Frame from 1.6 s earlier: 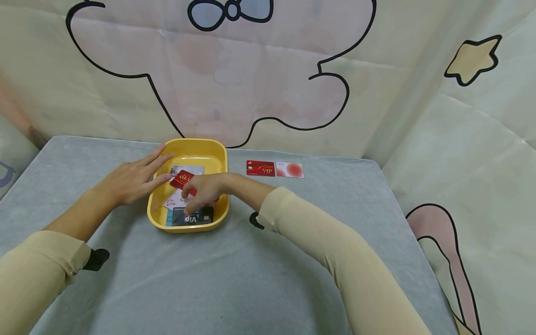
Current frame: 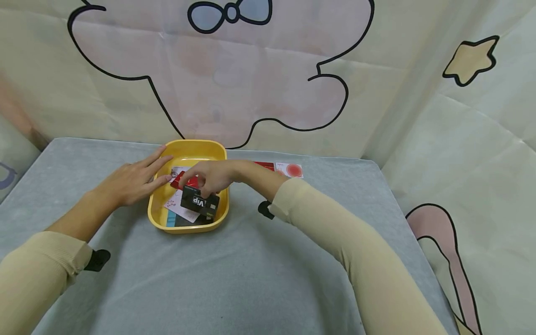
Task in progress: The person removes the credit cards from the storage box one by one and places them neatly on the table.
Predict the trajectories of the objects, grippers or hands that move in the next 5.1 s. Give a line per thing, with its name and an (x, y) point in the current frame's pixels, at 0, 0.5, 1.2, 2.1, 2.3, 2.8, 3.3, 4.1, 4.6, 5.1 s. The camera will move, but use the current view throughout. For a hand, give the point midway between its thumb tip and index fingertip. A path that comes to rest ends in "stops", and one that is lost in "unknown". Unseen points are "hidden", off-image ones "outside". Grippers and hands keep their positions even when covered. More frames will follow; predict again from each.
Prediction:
black VIP card: (200, 202) (214, 182) (237, 166) (253, 174) (257, 175) (261, 179) (264, 186) stops
right hand: (192, 194) (210, 172) (235, 154) (257, 160) (261, 165) (269, 170) (274, 178) stops

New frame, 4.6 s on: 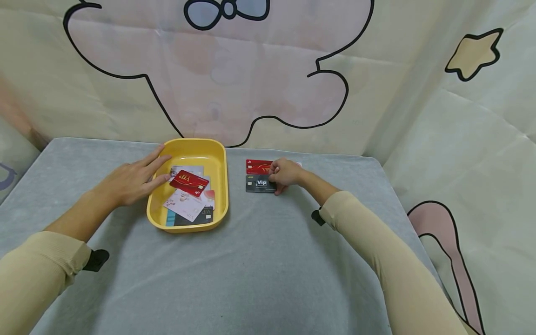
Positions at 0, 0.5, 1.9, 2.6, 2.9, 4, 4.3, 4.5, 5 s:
right hand: (272, 179) (273, 178) (210, 158) (193, 168) (190, 172) (188, 181) stops

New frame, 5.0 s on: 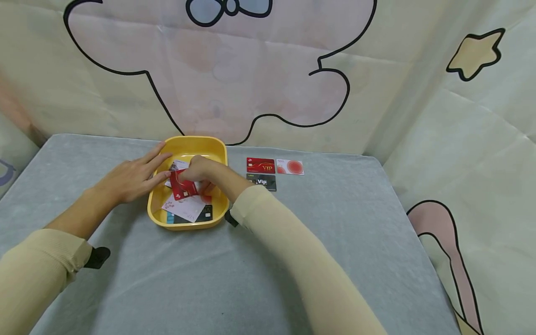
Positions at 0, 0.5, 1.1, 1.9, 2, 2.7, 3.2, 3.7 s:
red VIP card: (184, 184) (182, 182) (177, 183) (175, 186) stops
right hand: (188, 179) (187, 177) (189, 177) (180, 180) (180, 178) (176, 179) (179, 183) (182, 178)

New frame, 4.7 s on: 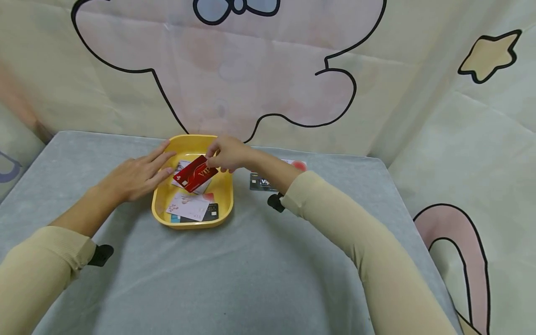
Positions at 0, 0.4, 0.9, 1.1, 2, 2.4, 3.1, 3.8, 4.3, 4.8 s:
red VIP card: (196, 173) (215, 160) (246, 162) (257, 162) (287, 172) (295, 177) (295, 181) (295, 182) stops
right hand: (209, 166) (231, 156) (260, 149) (274, 150) (304, 166) (311, 170) (312, 176) (311, 180) (312, 180) (309, 163)

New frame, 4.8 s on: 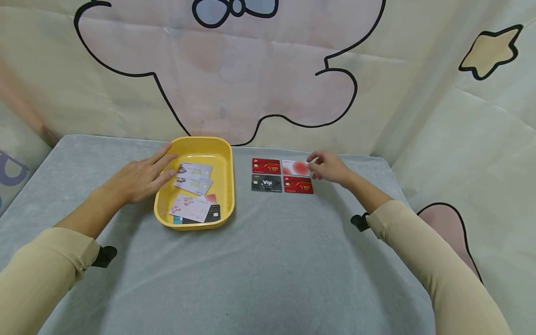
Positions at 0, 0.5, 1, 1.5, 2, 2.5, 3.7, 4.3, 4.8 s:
right hand: (311, 164) (268, 150) (224, 163) (204, 178) (191, 192) (187, 195) (183, 204) stops

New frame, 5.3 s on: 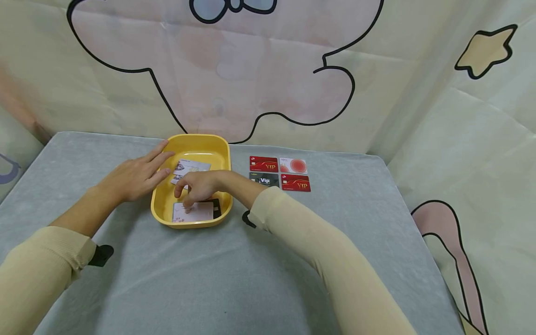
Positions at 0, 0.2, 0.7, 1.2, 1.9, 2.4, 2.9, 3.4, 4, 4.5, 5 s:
pale pink floral card: (193, 212) (194, 212) (194, 213) (198, 209) (213, 181) (241, 180) (264, 181) (269, 192) (268, 201) stops
right hand: (182, 205) (183, 207) (183, 211) (184, 203) (209, 169) (233, 165) (258, 168) (269, 181) (272, 191) (279, 194) (282, 195)

